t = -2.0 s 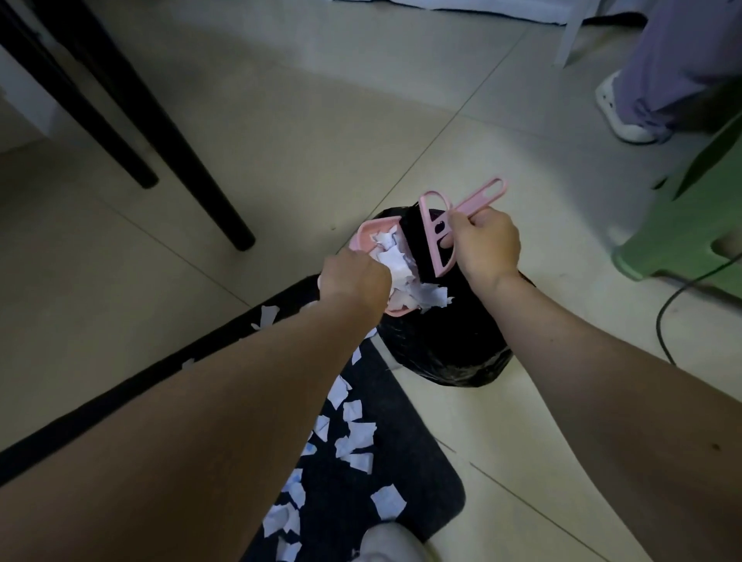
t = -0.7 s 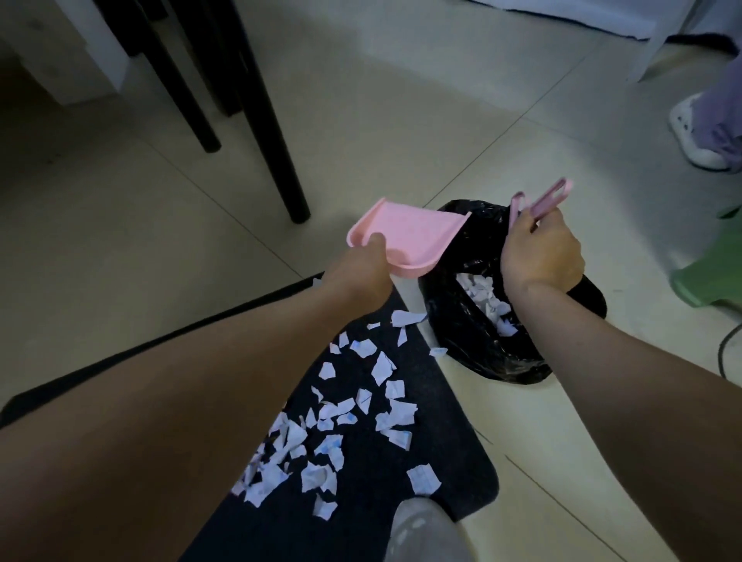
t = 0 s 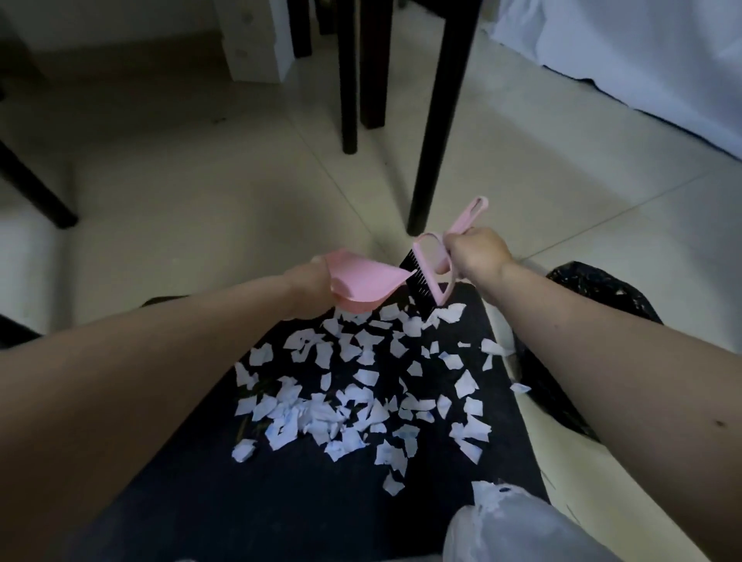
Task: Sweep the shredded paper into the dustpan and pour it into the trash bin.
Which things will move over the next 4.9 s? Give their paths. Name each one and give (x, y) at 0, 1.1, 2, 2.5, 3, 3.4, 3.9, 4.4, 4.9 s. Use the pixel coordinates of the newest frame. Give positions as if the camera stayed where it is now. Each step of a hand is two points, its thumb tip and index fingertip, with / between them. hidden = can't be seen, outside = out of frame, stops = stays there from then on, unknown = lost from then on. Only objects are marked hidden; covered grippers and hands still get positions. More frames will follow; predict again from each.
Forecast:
pink dustpan: (364, 282) (177, 390) (197, 399) (202, 400) (204, 401) (205, 405) (211, 410) (206, 406) (207, 406)
pink hand brush: (435, 264) (249, 305) (273, 321) (306, 317) (243, 366) (262, 363) (251, 351) (252, 357) (236, 359)
left hand: (328, 292)/(319, 272) (128, 405)/(133, 359) (148, 411)/(163, 364) (153, 412)/(170, 366) (153, 418)/(170, 370) (155, 422)/(170, 376) (164, 433)/(175, 381) (162, 431)/(168, 380) (161, 432)/(168, 383)
right hand: (447, 240)/(438, 259) (246, 301)/(248, 304) (275, 318)/(275, 322) (308, 311)/(314, 329) (250, 364)/(255, 384) (264, 353)/(271, 380) (252, 339)/(261, 367) (254, 348)/(261, 374) (237, 351)/(246, 376)

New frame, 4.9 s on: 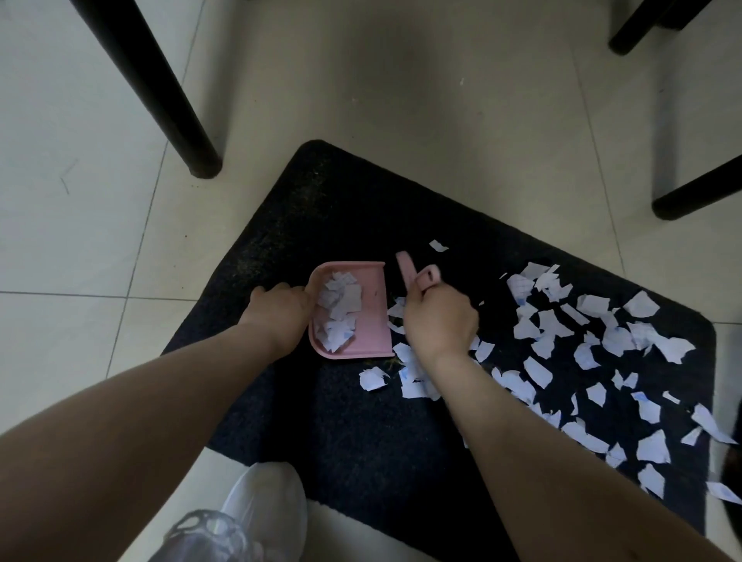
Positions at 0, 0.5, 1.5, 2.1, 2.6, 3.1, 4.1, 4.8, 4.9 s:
pink dustpan: (350, 309) (341, 314) (348, 364) (338, 365) (327, 329) (333, 328) (305, 353) stops
pink hand brush: (415, 279) (436, 299) (405, 349) (374, 358) (469, 301) (383, 325) (363, 358) (365, 356) (390, 350)
left hand: (296, 314)/(317, 261) (282, 318)/(307, 263) (289, 367)/(311, 311) (289, 370)/(308, 313) (268, 347)/(286, 285) (277, 341)/(295, 281) (246, 356)/(269, 301) stops
right hand: (423, 271)/(417, 305) (443, 294)/(443, 336) (413, 348)/(412, 376) (379, 357)/(380, 399) (483, 299)/(475, 327) (388, 324)/(391, 351) (364, 357)/(363, 400) (373, 360)/(369, 410) (398, 351)/(389, 400)

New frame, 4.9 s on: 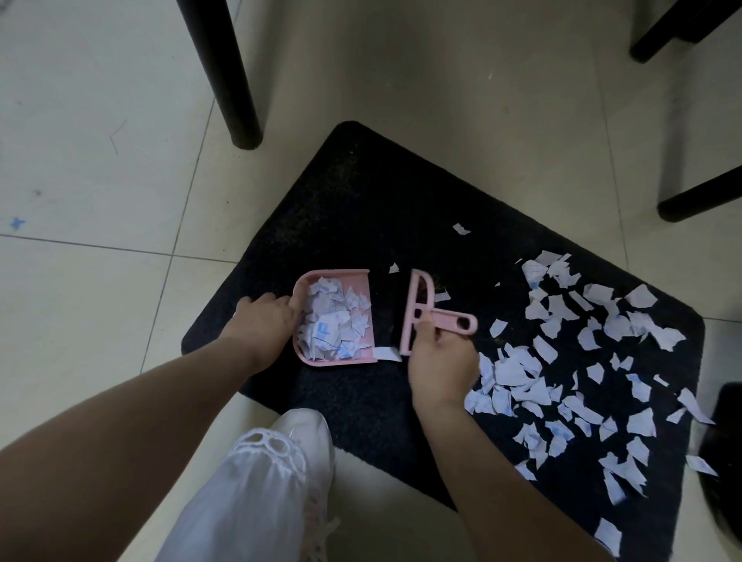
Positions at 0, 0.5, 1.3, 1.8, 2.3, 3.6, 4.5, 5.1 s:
pink dustpan: (334, 317) (333, 318) (333, 317) (354, 284) (355, 282) (468, 247) outside outside
pink hand brush: (423, 314) (400, 318) (411, 314) (483, 264) (462, 259) (563, 215) outside outside
left hand: (281, 319)/(303, 267) (280, 321)/(302, 269) (283, 321)/(304, 267) (302, 295)/(319, 240) (304, 294)/(321, 241) (403, 249)/(438, 180) outside outside
right hand: (429, 316)/(421, 356) (406, 318)/(398, 354) (417, 316)/(408, 353) (502, 252)/(485, 274) (473, 255)/(460, 283) (582, 186)/(585, 238) outside outside

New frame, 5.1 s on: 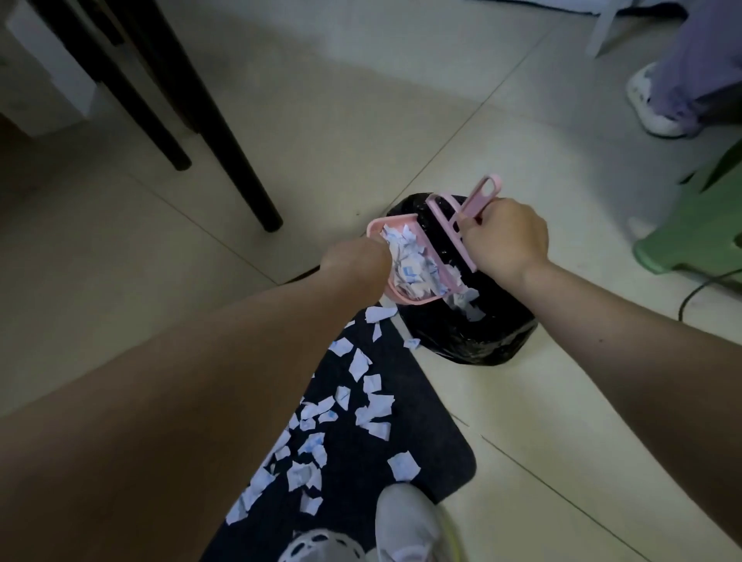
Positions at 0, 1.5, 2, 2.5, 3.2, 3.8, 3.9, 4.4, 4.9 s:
pink dustpan: (408, 260) (345, 261) (163, 348) (119, 450) (110, 466) (137, 436) (151, 428) (159, 423) (161, 426)
pink hand brush: (456, 226) (438, 228) (237, 313) (158, 364) (88, 420) (183, 326) (198, 321) (165, 370) (220, 324)
left hand: (363, 270)/(372, 225) (289, 282)/(300, 227) (103, 381)/(95, 327) (68, 493)/(68, 471) (65, 523)/(66, 493) (92, 483)/(95, 444) (108, 468)/(111, 428) (112, 465)/(117, 424) (122, 458)/(123, 414)
right hand: (469, 207)/(482, 236) (449, 208)/(450, 235) (235, 302)/(239, 307) (138, 337)/(175, 369) (94, 408)/(103, 428) (169, 307)/(194, 325) (177, 302)/(212, 315) (171, 362)/(180, 382) (210, 311)/(238, 330)

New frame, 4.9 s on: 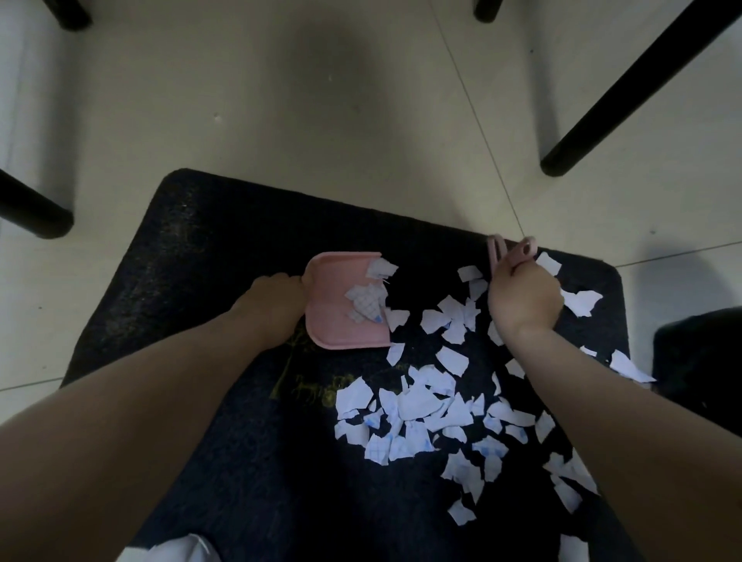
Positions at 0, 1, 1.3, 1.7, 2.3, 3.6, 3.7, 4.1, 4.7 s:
pink dustpan: (347, 300) (352, 303) (349, 304) (332, 332) (331, 337) (284, 394) (284, 395) (279, 394) (338, 330)
pink hand brush: (506, 257) (416, 291) (430, 285) (495, 322) (415, 327) (384, 392) (356, 395) (319, 385) (400, 304)
left hand: (295, 301)/(318, 256) (299, 306)/(319, 261) (296, 307)/(319, 254) (290, 327)/(315, 273) (274, 337)/(305, 284) (225, 394)/(253, 335) (224, 395)/(252, 337) (226, 393)/(252, 335) (256, 341)/(292, 267)
right hand: (528, 241)/(506, 274) (426, 276)/(411, 310) (439, 277)/(432, 310) (515, 314)/(489, 341) (425, 321)/(408, 352) (389, 389)/(376, 431) (355, 396)/(344, 429) (322, 382)/(312, 420) (432, 278)/(413, 336)

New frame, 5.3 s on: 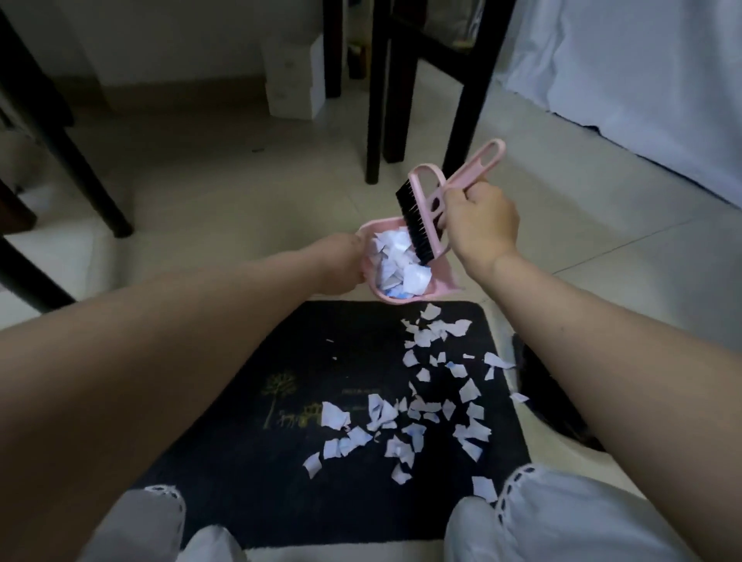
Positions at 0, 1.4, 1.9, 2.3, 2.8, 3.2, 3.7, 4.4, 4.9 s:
pink dustpan: (403, 262) (616, 319) (595, 312) (625, 318) (589, 302) (515, 278) (382, 285) (292, 401) (268, 448)
pink hand brush: (432, 206) (662, 341) (674, 341) (668, 341) (662, 341) (613, 303) (453, 256) (357, 376) (347, 411)
left hand: (363, 272)/(366, 237) (577, 311)/(620, 289) (557, 313)/(590, 282) (577, 321)/(627, 300) (537, 316)/(567, 275) (463, 286)/(488, 245) (340, 282)/(332, 266) (258, 401)/(252, 393) (216, 466)/(225, 435)
right hand: (455, 184)/(446, 209) (675, 342)/(653, 354) (695, 347)/(664, 346) (684, 342)/(653, 350) (684, 344)/(658, 347) (636, 289)/(619, 304) (460, 232)/(452, 251) (361, 366)/(360, 389) (350, 410)/(348, 432)

